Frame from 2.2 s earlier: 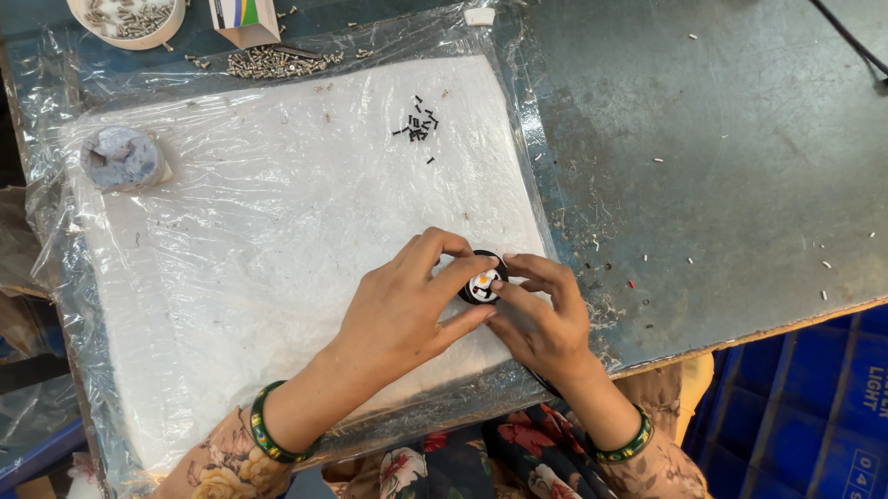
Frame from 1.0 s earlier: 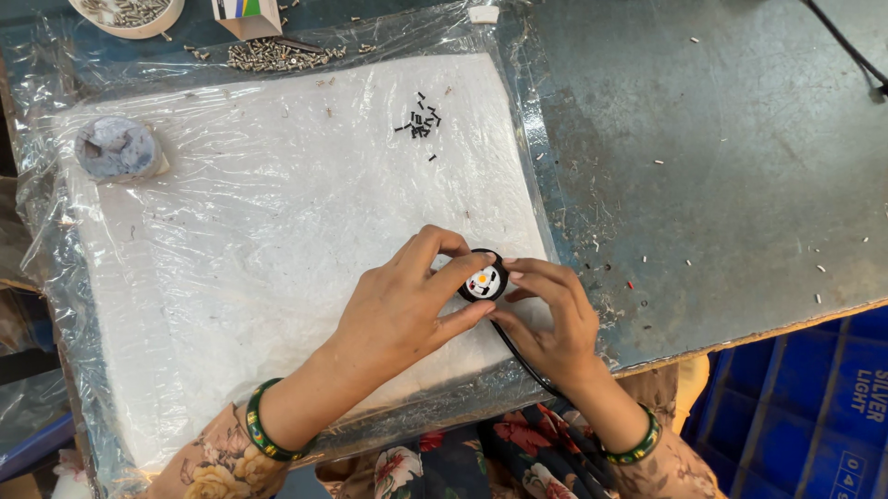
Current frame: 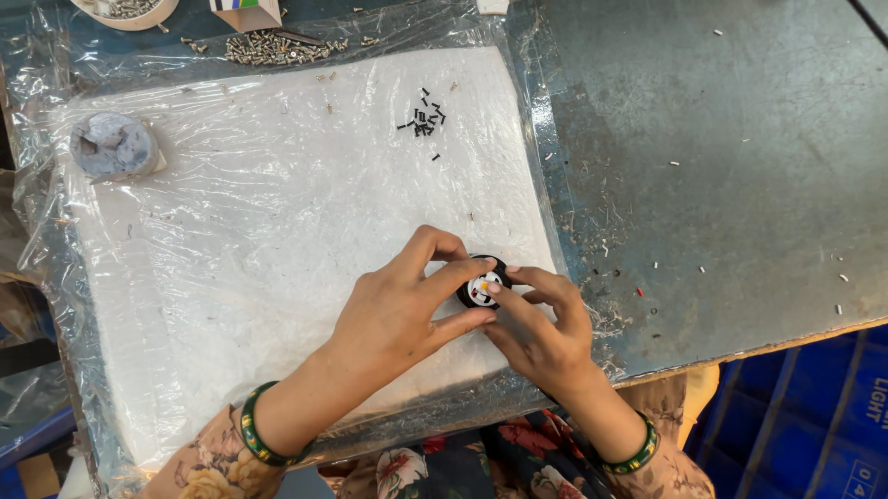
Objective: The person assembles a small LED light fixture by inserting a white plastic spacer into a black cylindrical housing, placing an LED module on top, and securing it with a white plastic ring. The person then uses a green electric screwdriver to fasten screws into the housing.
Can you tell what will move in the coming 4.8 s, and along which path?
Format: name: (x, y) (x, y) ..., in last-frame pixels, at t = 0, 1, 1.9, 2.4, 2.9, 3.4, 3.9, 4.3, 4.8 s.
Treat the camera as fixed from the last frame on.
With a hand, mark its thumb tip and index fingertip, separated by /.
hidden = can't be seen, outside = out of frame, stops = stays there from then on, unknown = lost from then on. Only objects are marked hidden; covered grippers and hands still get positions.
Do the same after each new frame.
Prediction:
left hand: (490, 320)/(487, 266) (492, 317)/(480, 267) (493, 319)/(479, 265) (495, 318)/(483, 267) (493, 320)/(481, 289) (492, 317)/(483, 286) (494, 319)/(483, 263) (493, 312)/(484, 269) (495, 317)/(483, 272)
right hand: (483, 315)/(495, 287) (489, 304)/(507, 272) (491, 300)/(503, 280) (484, 305)/(508, 283) stops

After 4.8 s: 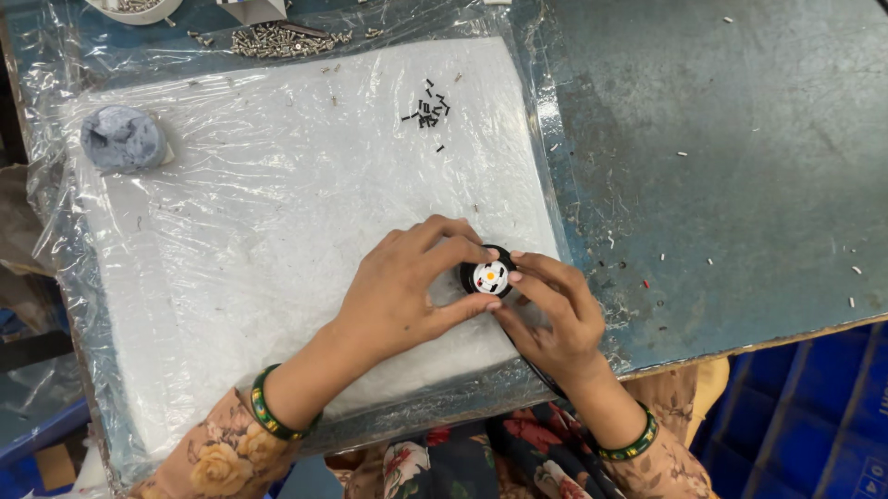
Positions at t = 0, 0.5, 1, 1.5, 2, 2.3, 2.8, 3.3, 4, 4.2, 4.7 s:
right hand: (487, 299)/(512, 273) (486, 300)/(513, 279) (496, 299)/(493, 273) (493, 297)/(531, 255) (491, 295)/(514, 266) (494, 297)/(512, 270) (494, 294)/(501, 272) (489, 296)/(516, 266) (488, 298)/(509, 264) (490, 297)/(516, 258) (491, 296)/(526, 258)

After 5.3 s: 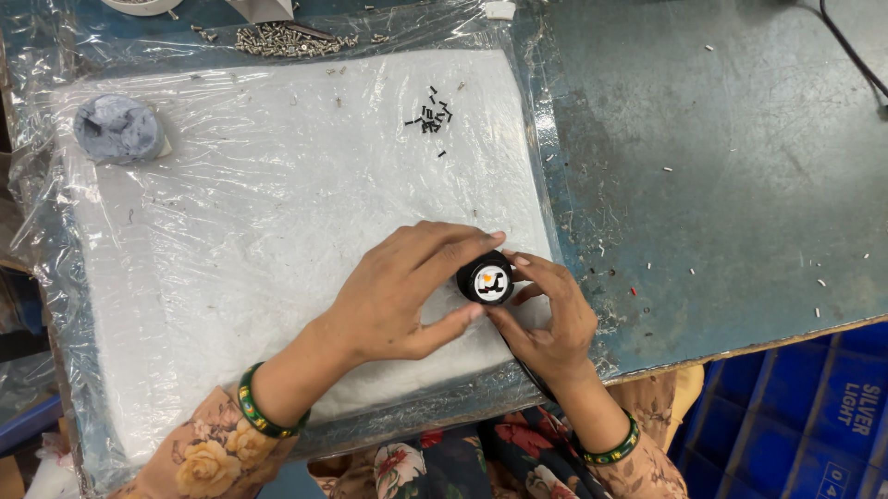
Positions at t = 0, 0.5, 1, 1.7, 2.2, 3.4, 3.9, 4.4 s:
left hand: (477, 314)/(495, 240) (487, 306)/(483, 254) (483, 305)/(491, 253) (483, 308)/(485, 259) (481, 316)/(485, 264) (486, 310)/(483, 261) (488, 313)/(491, 263) (476, 317)/(480, 270)
right hand: (484, 299)/(520, 258) (485, 297)/(518, 260) (480, 299)/(510, 264) (484, 301)/(490, 274) (486, 302)/(484, 278) (477, 303)/(517, 266) (481, 310)/(501, 253) (470, 315)/(501, 256)

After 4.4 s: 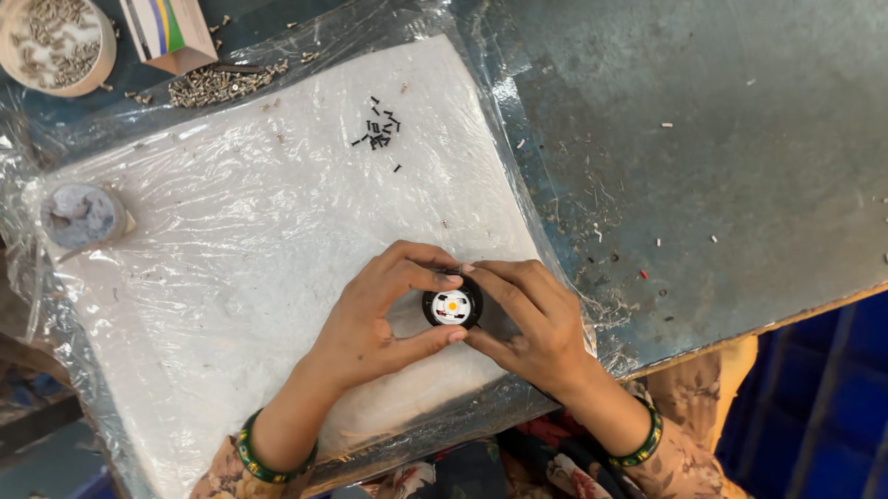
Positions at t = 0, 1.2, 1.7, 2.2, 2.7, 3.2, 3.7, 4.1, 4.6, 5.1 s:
white plastic ring with black rim: (451, 306) (453, 308) (450, 310) (449, 309) (449, 311) (447, 309) (448, 310) (447, 314) (434, 313) (426, 290)
left hand: (456, 335)/(450, 287) (458, 353)/(464, 276) (437, 335)/(468, 291) (470, 352)/(441, 277) (466, 335)/(455, 286) (464, 334)/(456, 285) (467, 343)/(455, 287) (465, 354)/(447, 286) (456, 368)/(425, 274) (435, 318)/(425, 265)
right hand: (458, 329)/(472, 267) (454, 330)/(472, 272) (450, 330)/(471, 272) (448, 333)/(468, 271) (454, 328)/(468, 272) (456, 324)/(466, 269) (456, 327)/(471, 274) (452, 346)/(476, 284) (459, 351)/(478, 274) (451, 329)/(488, 287)

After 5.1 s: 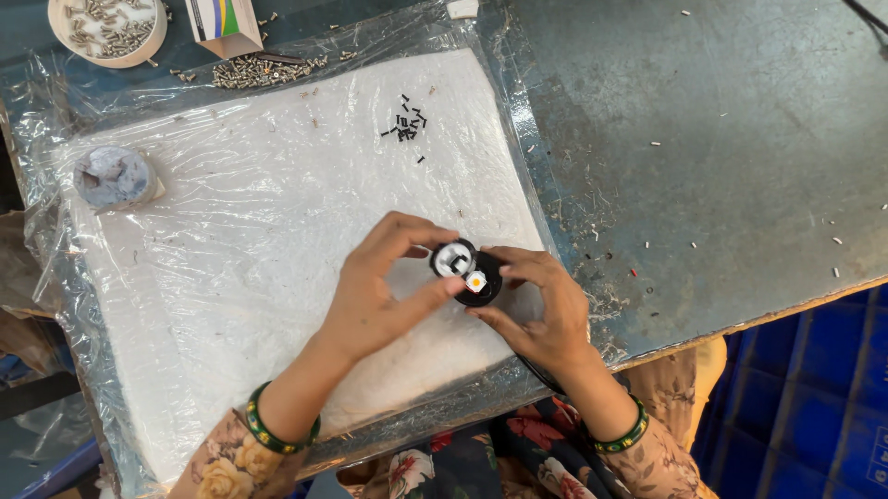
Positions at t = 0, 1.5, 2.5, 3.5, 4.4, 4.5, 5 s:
white plastic ring with black rim: (454, 261) (465, 272) stops
left hand: (460, 287)/(453, 239) (460, 299)/(467, 252) (463, 304)/(472, 255) (475, 304)/(468, 252) (487, 323)/(454, 242) (476, 318)/(464, 245) (483, 306)/(457, 256)
right hand: (466, 307)/(506, 265) (466, 296)/(486, 275) (470, 295)/(479, 279) (466, 299)/(508, 292) stops

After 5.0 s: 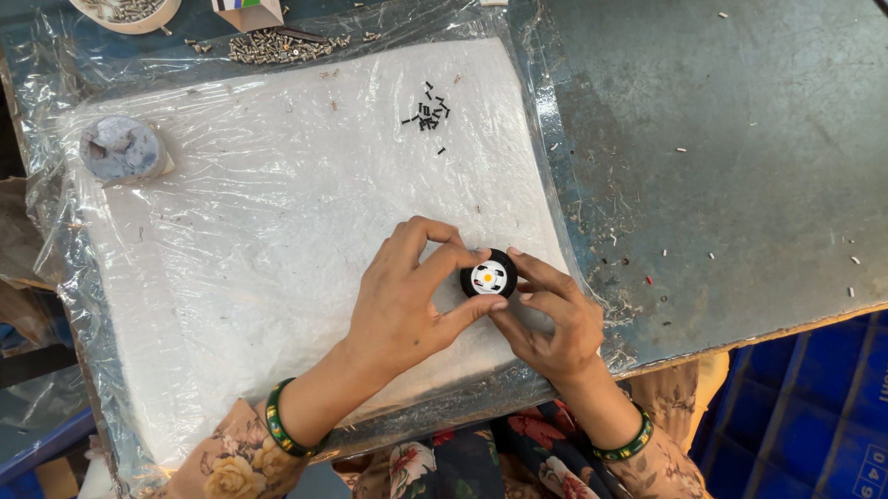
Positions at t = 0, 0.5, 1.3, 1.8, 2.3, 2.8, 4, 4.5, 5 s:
left hand: (503, 307)/(479, 254) (497, 305)/(490, 262) (500, 304)/(505, 260) (497, 304)/(504, 260) (495, 311)/(501, 259) (501, 307)/(481, 267) (503, 307)/(502, 261) (487, 309)/(501, 266) (487, 315)/(522, 270)
right hand: (484, 299)/(531, 291) (485, 306)/(540, 287) (482, 303)/(540, 253) (480, 301)/(503, 276) (479, 304)/(523, 273) (486, 299)/(513, 274) (480, 305)/(528, 266) (479, 308)/(520, 277) (479, 310)/(524, 275)

